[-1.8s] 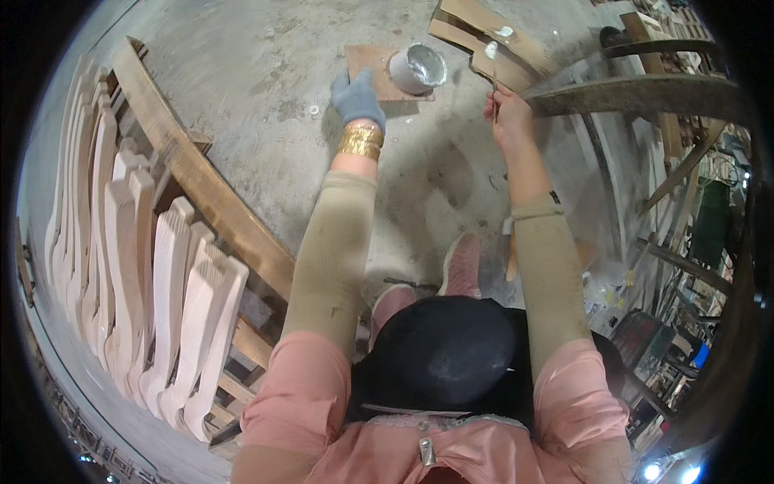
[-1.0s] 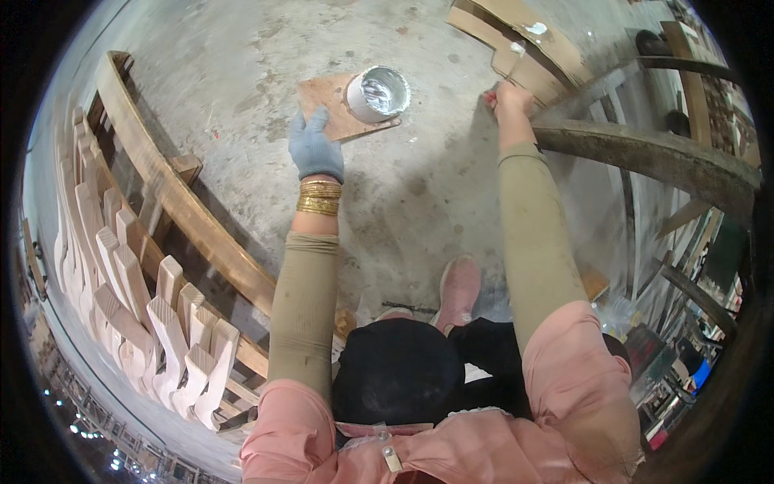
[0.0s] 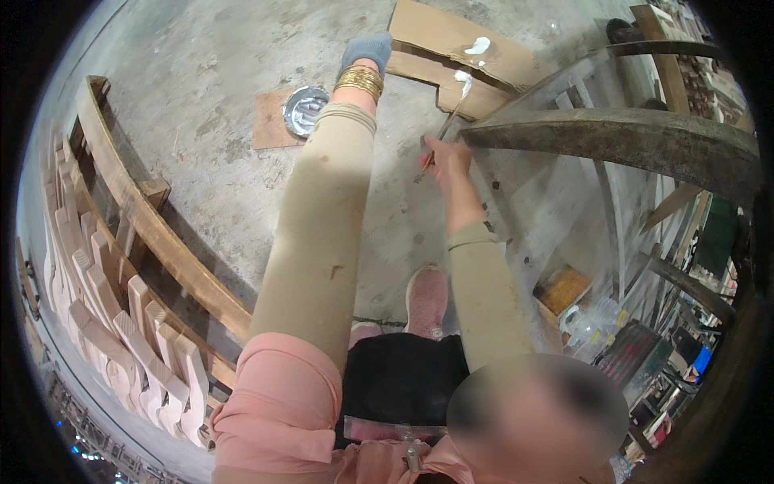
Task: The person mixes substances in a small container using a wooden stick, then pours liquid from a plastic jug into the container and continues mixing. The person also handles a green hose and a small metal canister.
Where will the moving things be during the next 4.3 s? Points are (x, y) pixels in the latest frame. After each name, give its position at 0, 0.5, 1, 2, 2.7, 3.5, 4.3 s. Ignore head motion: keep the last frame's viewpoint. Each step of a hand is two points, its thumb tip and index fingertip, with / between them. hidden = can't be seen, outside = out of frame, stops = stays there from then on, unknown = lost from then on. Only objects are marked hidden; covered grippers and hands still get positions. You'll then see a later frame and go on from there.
small white container on wooden base: (302, 114) (302, 114) (302, 114) (302, 114) (302, 114) (292, 95) (333, 116)
thin wooden stick: (445, 126) (429, 123) (483, 228) (567, 355) (567, 265) (538, 251) (575, 393)
folded brown cardboard with white smears: (460, 58) (444, 49) outside (587, 267) (584, 293) stops
left hand: (396, 53)/(387, 41) (377, 38)/(379, 22) (202, 105)/(179, 68) (537, 216)/(529, 201) (395, 194)/(394, 192) (266, 119)/(255, 113) (287, 143)/(286, 126)
right hand: (429, 135)/(434, 144) (412, 139)/(426, 152) (499, 260)/(509, 254) (559, 369)/(560, 376) (553, 284)/(547, 285) (528, 272)/(532, 270) (581, 408)/(581, 408)

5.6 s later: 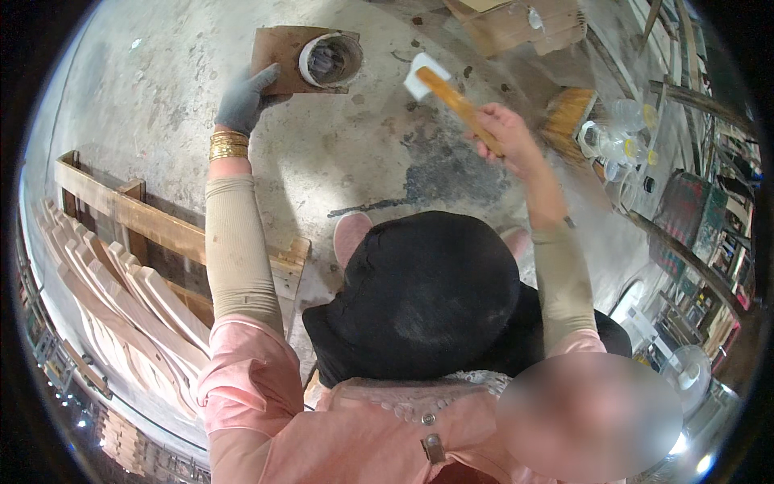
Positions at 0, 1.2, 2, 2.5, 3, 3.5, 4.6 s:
small white container on wooden base: (322, 60) (295, 76) (383, 64) (233, 19) hidden hidden hidden
flat yellow-brown wooden mixing stick: (460, 109) (423, 104) (431, 128) (278, 3) hidden hidden hidden
left hand: (277, 64)/(282, 59) (254, 84)/(256, 77) (353, 49)/(348, 43) (184, 54)/(195, 29) unknown
right hand: (476, 115)/(475, 119) (442, 115)/(430, 123) (451, 132)/(455, 129) (314, 27)/(309, 3) unknown

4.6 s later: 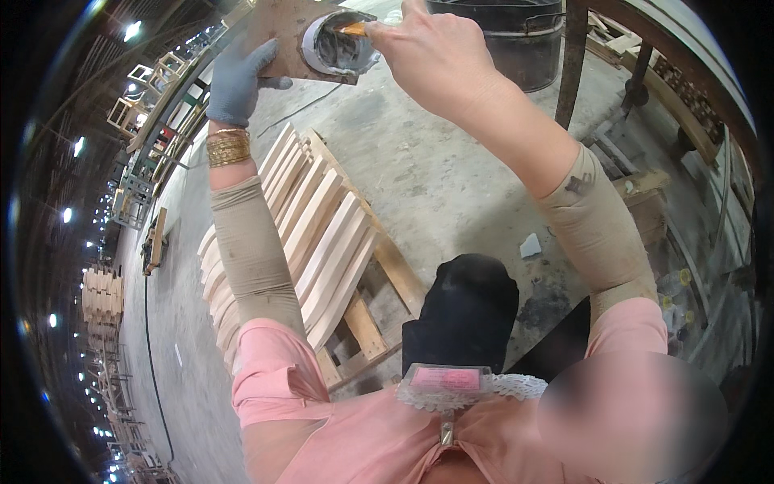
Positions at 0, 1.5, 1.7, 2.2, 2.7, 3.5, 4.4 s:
small white container on wooden base: (329, 44) (300, 33) (299, 26) (297, 1) (310, 26) (413, 146) (466, 222)
flat yellow-brown wooden mixing stick: (356, 29) (324, 51) (347, 21) (354, 32) (372, 56) (507, 151) (618, 213)
left hand: (270, 43)/(270, 30) (234, 45)/(236, 30) (225, 39)/(229, 23) (214, 15)/(209, 5) (237, 50)/(236, 36) (385, 161)/(379, 155) (595, 202)/(605, 184)
right hand: (399, 54)/(391, 47) (386, 50)/(384, 53) (399, 39)/(386, 33) (390, 41)/(370, 43) (399, 60)/(385, 57) (526, 166)/(510, 174) (613, 225)/(621, 214)

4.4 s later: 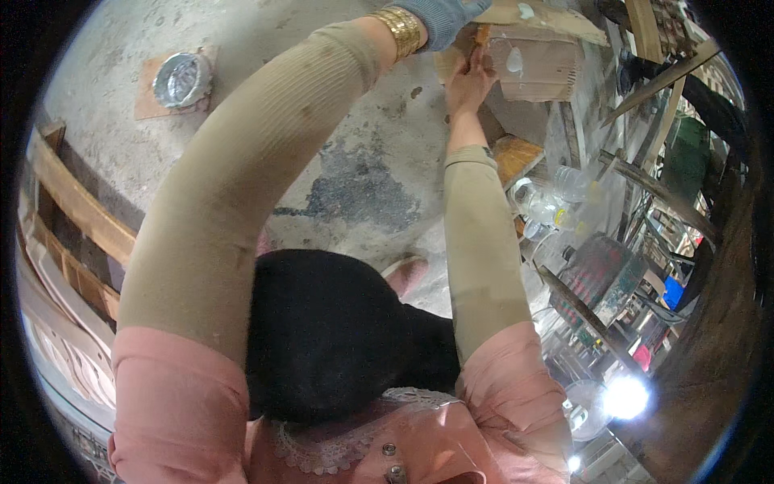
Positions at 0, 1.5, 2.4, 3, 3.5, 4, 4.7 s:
small white container on wooden base: (179, 82) (179, 82) (192, 84) (202, 56) hidden hidden hidden
flat yellow-brown wooden mixing stick: (480, 42) (499, 146) (296, 56) hidden hidden hidden hidden
folded brown cardboard with white smears: (532, 51) (511, 62) stops
left hand: (455, 23)/(482, 0) (388, 73)/(384, 62) (152, 105)/(125, 107) (155, 57)/(154, 60) unknown
right hand: (467, 57)/(484, 45) (509, 166)/(493, 157) (315, 71)/(303, 74) outside unknown

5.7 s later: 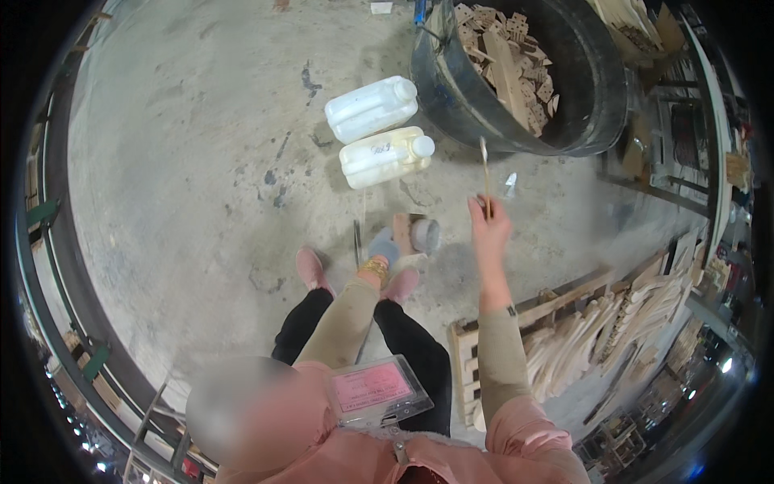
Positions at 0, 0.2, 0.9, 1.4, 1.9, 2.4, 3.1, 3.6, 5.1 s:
small white container on wooden base: (420, 235) (415, 215) (441, 198) stops
flat yellow-brown wooden mixing stick: (486, 181) (410, 125) (411, 133) (445, 171) (466, 197) (479, 215) hidden hidden (428, 233)
yellowish plastic jug: (385, 157) (385, 157) (382, 162) (375, 195) (365, 198) (383, 209) (392, 199) (400, 199) (386, 226)
round white jug cap: (423, 146) (423, 146) (467, 217) (483, 246) (479, 234) hidden hidden hidden (483, 252)
left hand: (399, 238)/(396, 234) (393, 229)/(390, 224) (380, 169)/(373, 158) (382, 199)/(370, 186) (367, 202)/(360, 188) (403, 224)/(387, 206) (405, 208)/(390, 190) (416, 206)/(402, 187) (412, 228)/(391, 218)
right hand: (473, 200)/(480, 197) (402, 144)/(425, 131) (411, 157)/(426, 143) (475, 240)/(486, 238) (486, 227)/(490, 228) (476, 209)/(477, 207) (464, 195)/(463, 196) (484, 221)/(479, 223) (436, 242)/(438, 238)

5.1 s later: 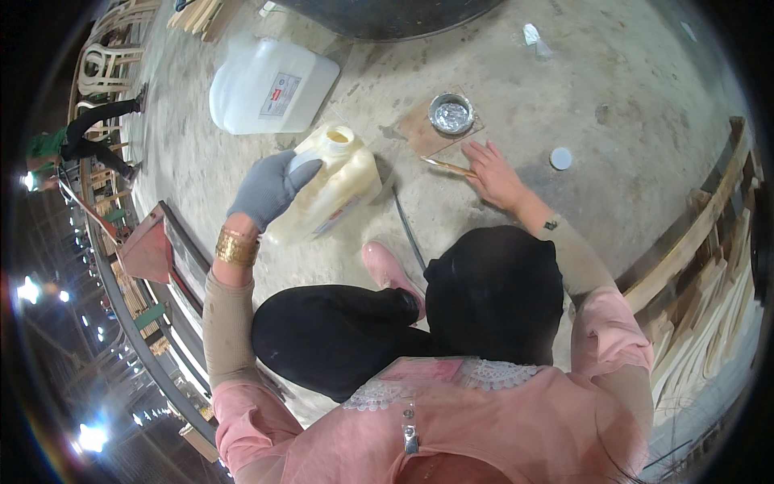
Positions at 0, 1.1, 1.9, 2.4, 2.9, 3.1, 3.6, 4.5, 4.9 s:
flat yellow-brown wooden mixing stick: (451, 168) (478, 137) (467, 120) (473, 117) (479, 125) (479, 124) stops
yellowish plastic jug: (324, 184) (384, 142) (385, 138) (379, 136) (394, 134) (397, 130) (393, 127) (397, 128) (399, 128)
left hand: (319, 163)/(303, 168) (437, 112)/(398, 101) (431, 109)/(393, 101) (429, 101)/(393, 93) (444, 102)/(409, 91) stops
right hand: (470, 175)/(473, 168) (487, 159)/(485, 164) (475, 144)/(471, 146) (479, 142)/(476, 148) (487, 145)/(477, 148) (488, 143)/(477, 146) (486, 140)/(478, 145) stops

